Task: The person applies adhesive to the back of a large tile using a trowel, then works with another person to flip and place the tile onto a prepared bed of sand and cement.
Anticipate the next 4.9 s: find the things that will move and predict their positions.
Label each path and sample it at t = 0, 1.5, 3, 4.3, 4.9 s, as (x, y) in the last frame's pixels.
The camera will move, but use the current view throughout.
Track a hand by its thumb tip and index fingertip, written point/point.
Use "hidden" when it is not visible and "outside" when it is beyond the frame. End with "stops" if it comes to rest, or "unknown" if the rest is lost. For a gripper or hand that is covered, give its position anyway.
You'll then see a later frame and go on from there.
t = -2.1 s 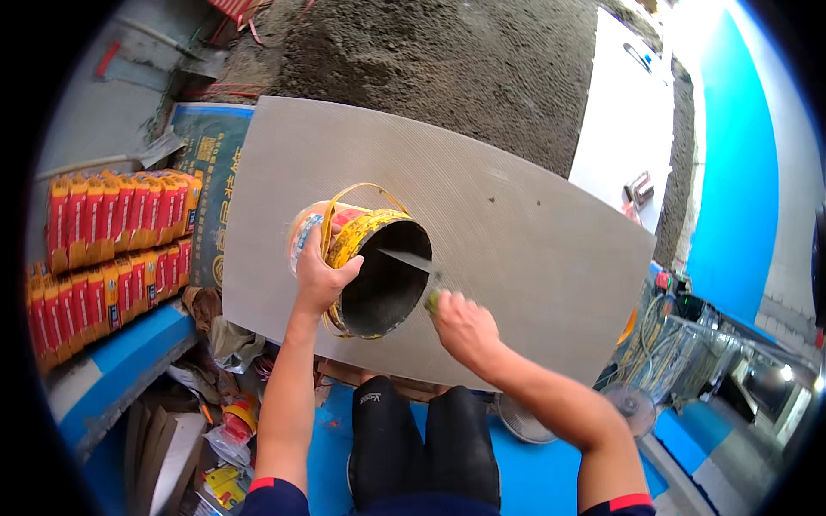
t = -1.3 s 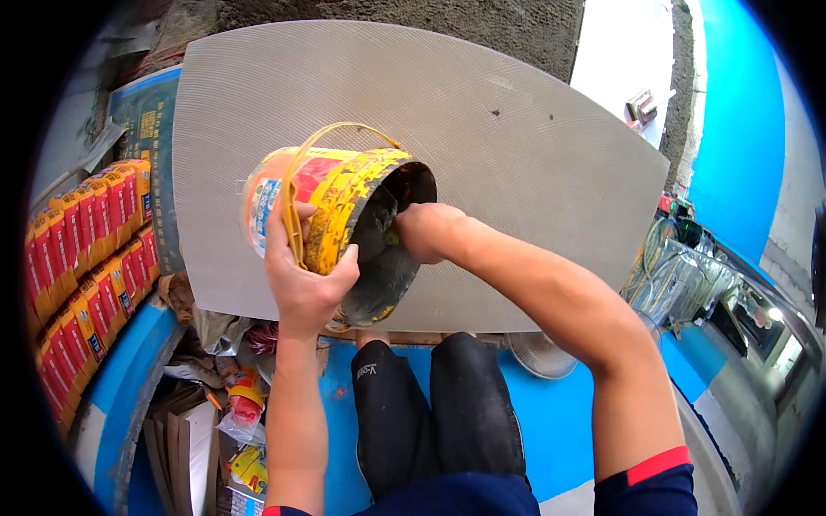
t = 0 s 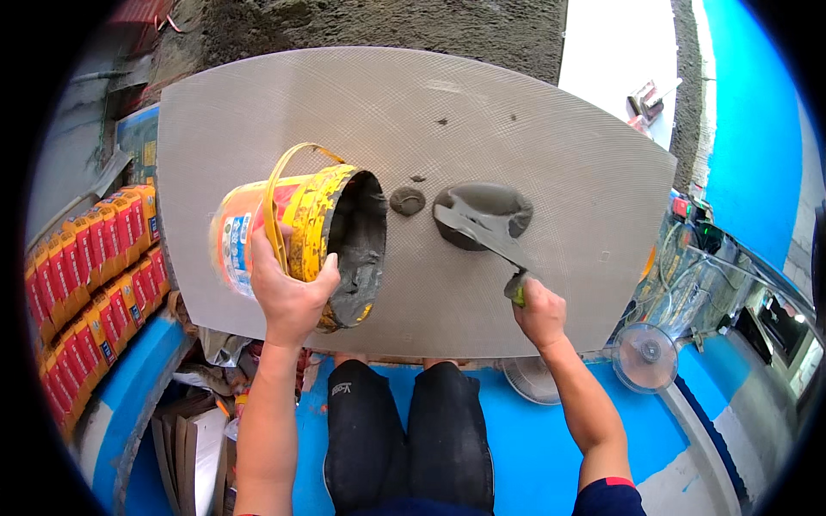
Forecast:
yellow plastic adhesive bucket: (299, 240) (298, 241) (293, 255) (202, 255) (209, 229)
metal trowel with green handle: (497, 249) (434, 274) (394, 308) (355, 242) (425, 247)
left hand: (327, 257)/(287, 231) (304, 268)/(260, 250) (305, 300)/(261, 283) (145, 296)/(138, 256) (187, 260)/(165, 219)
right hand: (518, 297)/(525, 287) (478, 326)/(481, 307) (447, 346)/(444, 331) (398, 284)/(399, 271) (456, 297)/(459, 283)

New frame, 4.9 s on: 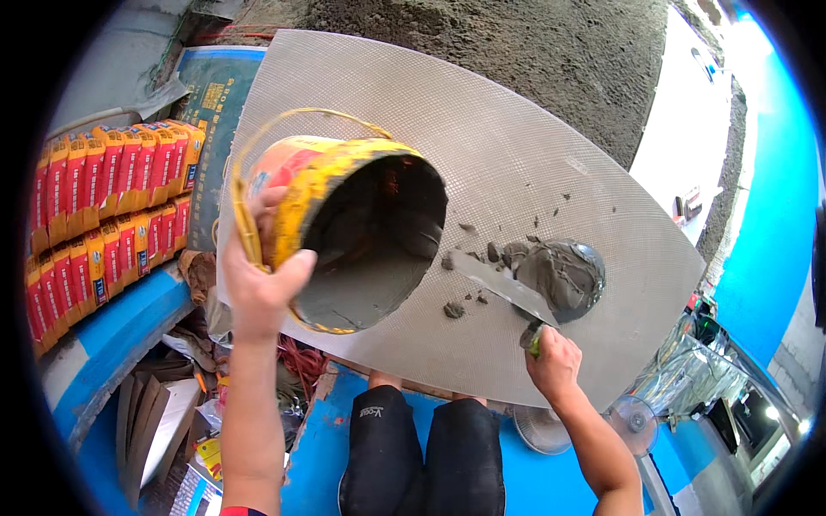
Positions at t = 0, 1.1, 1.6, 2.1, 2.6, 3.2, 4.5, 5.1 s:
yellow plastic adhesive bucket: (348, 228) (347, 257) (334, 243) (351, 237) (342, 242) (339, 242) (368, 242) (380, 241)
metal trowel with green handle: (514, 299) (376, 310) (532, 304) (400, 252) (309, 237) hidden (406, 285) (526, 304)
left hand: (305, 256)/(281, 191) (310, 318)/(268, 249) (261, 256)/(241, 204) (304, 234)/(285, 171) (289, 234)/(277, 170) (349, 256)/(329, 191) (359, 273)/(329, 217) (370, 270)/(336, 212)
right hand: (530, 348)/(540, 338) (420, 366)/(416, 350) (527, 360)/(540, 349) (392, 313)/(407, 315) (338, 292)/(343, 273) (396, 246)/(402, 226) (447, 354)/(438, 328) (534, 354)/(543, 347)

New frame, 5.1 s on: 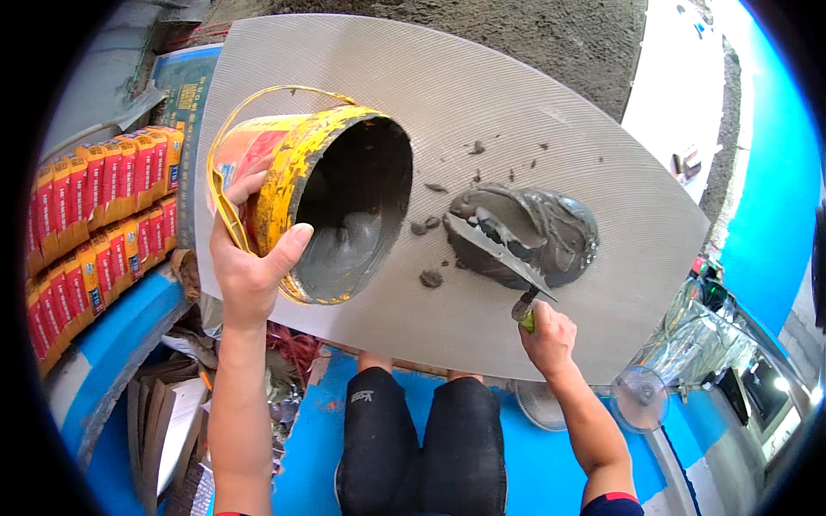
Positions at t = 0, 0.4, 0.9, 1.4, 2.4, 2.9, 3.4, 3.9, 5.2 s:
yellow plastic adhesive bucket: (314, 200) (305, 207) (301, 219) (310, 211) (281, 198) (280, 221) (289, 225) (297, 228) (301, 201)
metal trowel with green handle: (508, 267) (377, 175) (344, 257) (395, 263) (356, 216) (320, 225) (338, 221) (346, 207) (461, 258)
left hand: (303, 231)/(267, 176) (324, 267)/(282, 214) (313, 285)/(272, 234) (292, 262)/(248, 210) (231, 232)/(215, 160) (263, 264)/(249, 186) (261, 270)/(242, 192) (293, 286)/(259, 218) (287, 249)/(246, 185)
right hand: (522, 323)/(531, 314) (393, 208)/(396, 195) (371, 287)/(368, 261) (449, 329)/(449, 305) (385, 302)/(396, 278) (344, 289)/(345, 279) (355, 277)/(358, 272) (354, 247)/(353, 245) (496, 337)/(500, 319)

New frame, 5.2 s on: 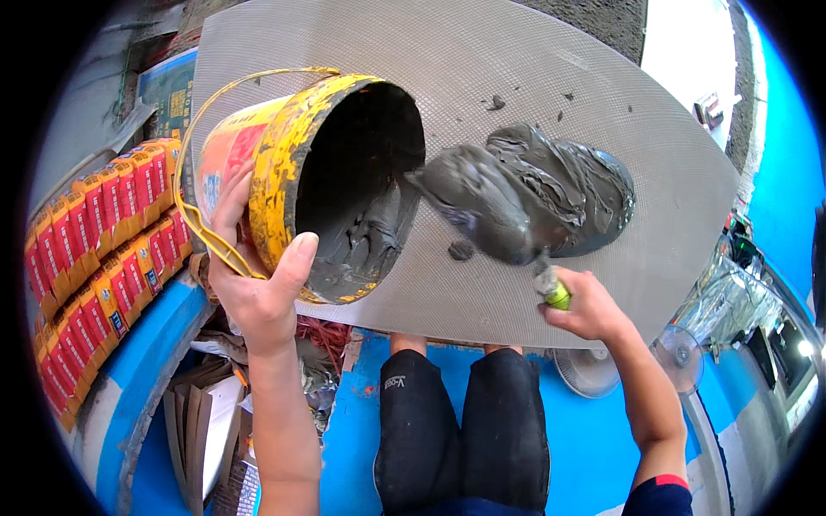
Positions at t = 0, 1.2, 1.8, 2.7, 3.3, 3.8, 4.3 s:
yellow plastic adhesive bucket: (314, 184) (296, 219) (279, 212) (255, 187) (277, 178) (255, 190) (266, 194)
metal trowel with green handle: (501, 228) (346, 264) (412, 250) (420, 228) (213, 194) (299, 194) (305, 206)
left hand: (303, 243)/(247, 176) (288, 297)/(236, 238) (219, 284)/(188, 228) (175, 222)/(175, 165) (174, 232)/(178, 162) (163, 217)/(174, 148) (193, 226)/(197, 144)
right hand: (544, 313)/(548, 292) (378, 292)/(390, 296) (498, 344)/(500, 315) (468, 328)/(485, 303) (272, 250)/(271, 232) (362, 251)/(348, 225) (350, 242)/(354, 226)

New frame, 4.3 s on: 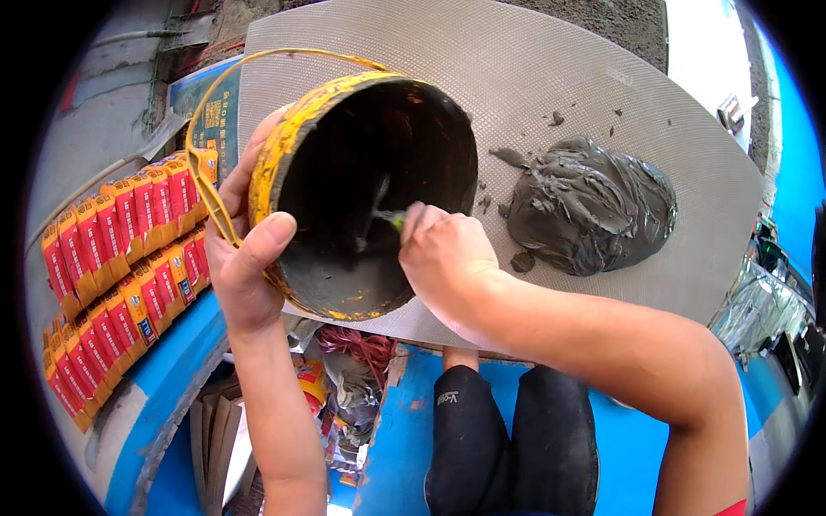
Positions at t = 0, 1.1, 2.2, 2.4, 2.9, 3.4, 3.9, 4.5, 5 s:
yellow plastic adhesive bucket: (361, 193) (389, 206) (402, 178) (402, 173) (358, 173) (315, 194) (336, 214) (183, 311) (213, 326)
metal trowel with green handle: (377, 214) (417, 169) (515, 247) (596, 278) (616, 263) (634, 244) (632, 238) (640, 225) (591, 237)
left hand: (281, 220)/(273, 136) (365, 263)/(315, 170) (266, 228)/(247, 170) (261, 215)/(247, 166) (233, 235)/(229, 204) (265, 255)/(247, 228) (325, 279)/(291, 269) (203, 355)/(208, 349) (237, 361)/(221, 362)
right hand: (425, 251)/(427, 236) (422, 198)/(436, 203) (571, 319)/(553, 331) (599, 347)/(610, 333) (606, 320)/(616, 312) (623, 300)/(632, 289) (627, 292)/(636, 276) (663, 280)/(669, 278) (609, 293)/(616, 301)

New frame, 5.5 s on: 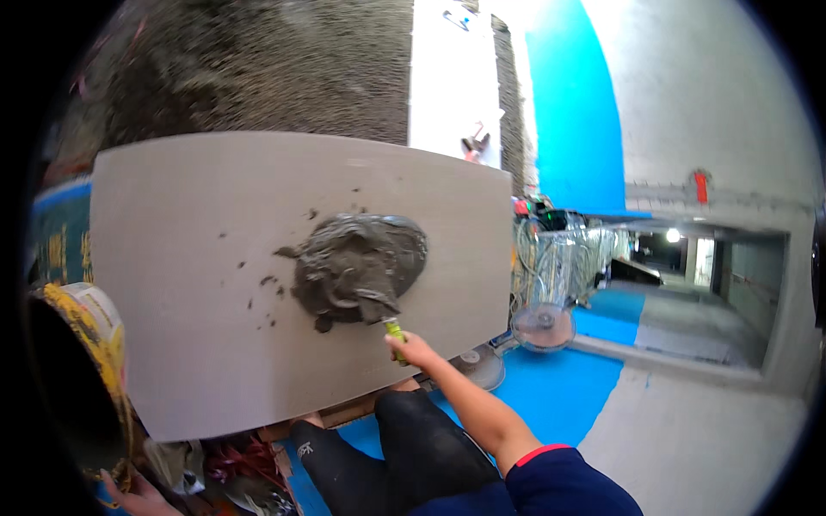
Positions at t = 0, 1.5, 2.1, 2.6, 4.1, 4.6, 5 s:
metal trowel with green handle: (381, 306) (349, 326) (349, 326) (363, 321) (368, 262) (352, 280) (392, 256)
right hand: (383, 340)/(389, 345) (508, 320)/(494, 323) (450, 328)/(445, 326) (356, 347)/(360, 346) (382, 285)/(375, 305) (355, 316)/(371, 311) (402, 267)/(395, 287)

